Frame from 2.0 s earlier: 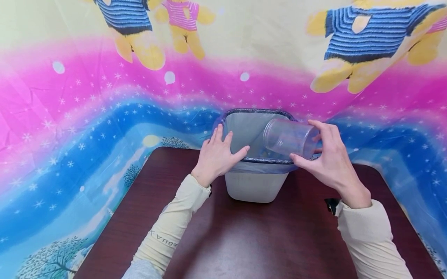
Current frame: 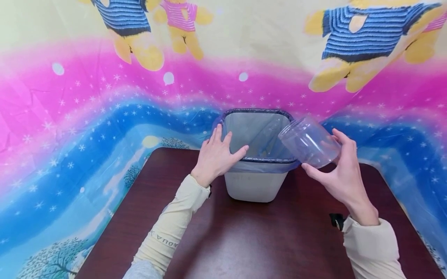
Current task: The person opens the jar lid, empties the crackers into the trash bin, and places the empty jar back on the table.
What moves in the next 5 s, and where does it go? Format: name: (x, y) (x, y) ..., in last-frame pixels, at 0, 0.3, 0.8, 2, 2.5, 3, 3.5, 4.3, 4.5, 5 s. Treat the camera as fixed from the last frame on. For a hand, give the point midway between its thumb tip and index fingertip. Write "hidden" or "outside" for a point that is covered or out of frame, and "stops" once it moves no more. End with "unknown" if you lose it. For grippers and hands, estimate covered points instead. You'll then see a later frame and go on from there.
clear plastic jar: (309, 143) (317, 147) (321, 158) (311, 176) (303, 187) (295, 195) (280, 203) (273, 210) (271, 211) (268, 213)
right hand: (322, 148) (326, 155) (325, 166) (310, 185) (301, 196) (293, 203) (280, 209) (274, 215) (273, 217) (270, 219)

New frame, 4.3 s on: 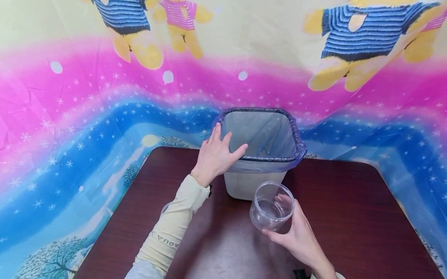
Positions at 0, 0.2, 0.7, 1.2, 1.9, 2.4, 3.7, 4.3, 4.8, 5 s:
clear plastic jar: (272, 208) (270, 209) (267, 211) (265, 213) (263, 217) (262, 220) (260, 225) (259, 227) (258, 229) (257, 230)
right hand: (273, 214) (272, 216) (270, 217) (267, 220) (265, 222) (264, 226) (264, 232) (263, 233) stops

